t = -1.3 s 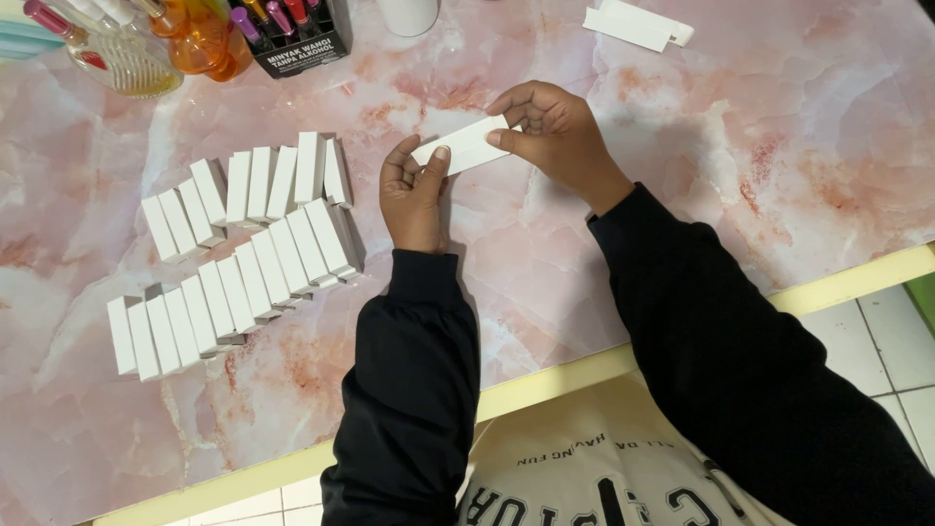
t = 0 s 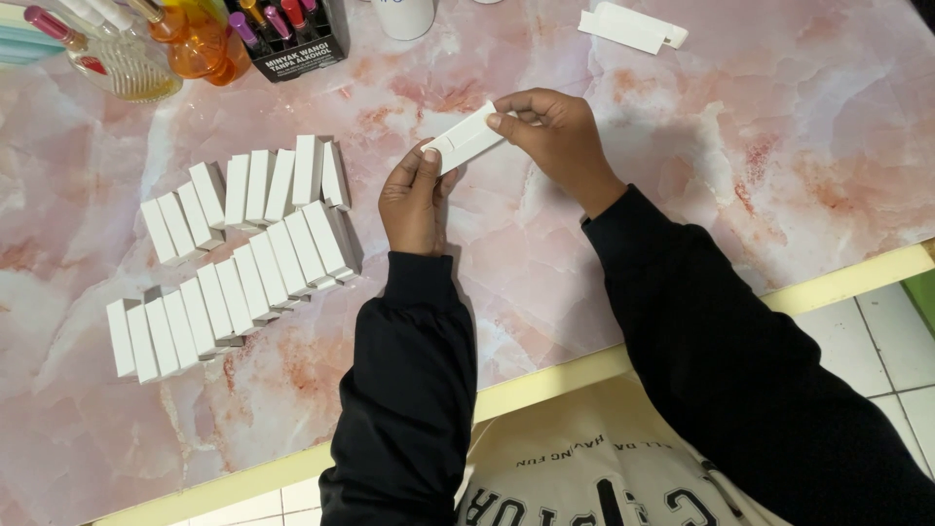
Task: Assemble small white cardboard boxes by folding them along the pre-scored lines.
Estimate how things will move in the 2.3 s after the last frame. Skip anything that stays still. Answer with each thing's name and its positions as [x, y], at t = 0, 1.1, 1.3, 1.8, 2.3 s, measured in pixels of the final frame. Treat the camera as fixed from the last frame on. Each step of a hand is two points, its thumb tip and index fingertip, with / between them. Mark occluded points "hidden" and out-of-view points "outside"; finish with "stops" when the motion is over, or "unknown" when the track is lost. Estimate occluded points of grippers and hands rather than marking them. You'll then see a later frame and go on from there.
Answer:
left hand: [432, 152]/[432, 142] [432, 149]/[411, 130] [416, 148]/[407, 139] [424, 146]/[416, 140] [435, 150]/[423, 134]
right hand: [491, 119]/[492, 109] [488, 126]/[490, 124] [502, 91]/[490, 79] [481, 129]/[477, 114] [491, 109]/[500, 106]

